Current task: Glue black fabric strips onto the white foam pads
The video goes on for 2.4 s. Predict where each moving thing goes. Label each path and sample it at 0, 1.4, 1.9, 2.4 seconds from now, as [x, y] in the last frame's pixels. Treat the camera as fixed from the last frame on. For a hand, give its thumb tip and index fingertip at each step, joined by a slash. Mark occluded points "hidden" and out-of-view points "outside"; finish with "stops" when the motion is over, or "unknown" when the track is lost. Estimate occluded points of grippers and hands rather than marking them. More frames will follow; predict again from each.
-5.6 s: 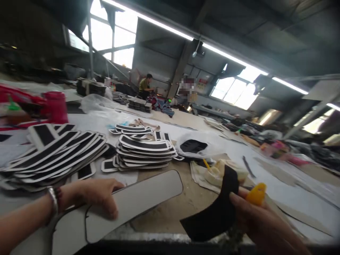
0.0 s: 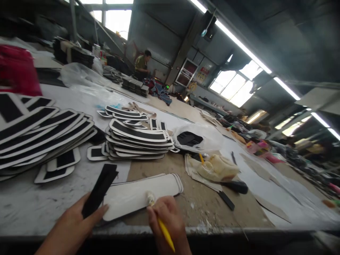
yellow-handled glue brush: [160, 223] [155, 219] [184, 201] [135, 188]
bunch of black fabric strips: hidden [112, 220] outside hidden
black fabric strip: hidden [136, 200] [168, 198] [130, 202]
right hand: [155, 210]/[152, 220] [139, 204]/[144, 218] [167, 192]/[170, 204] [126, 195]/[129, 199]

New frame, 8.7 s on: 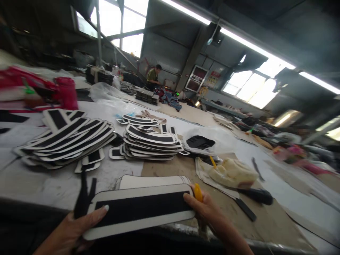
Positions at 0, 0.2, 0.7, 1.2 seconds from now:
yellow-handled glue brush: [199, 198] [196, 195] [195, 184] [187, 161]
bunch of black fabric strips: [83, 198] [81, 202] [93, 179] [127, 153]
black fabric strip: [144, 208] [146, 207] [145, 189] [156, 164]
white foam pad: [144, 208] [146, 208] [145, 191] [156, 164]
left hand: [108, 205]/[96, 225] [101, 210]/[91, 226] [110, 185]/[99, 203] [135, 160]/[126, 165]
right hand: [184, 195]/[181, 197] [181, 193]/[183, 195] [180, 181]/[183, 190] [179, 163]/[180, 167]

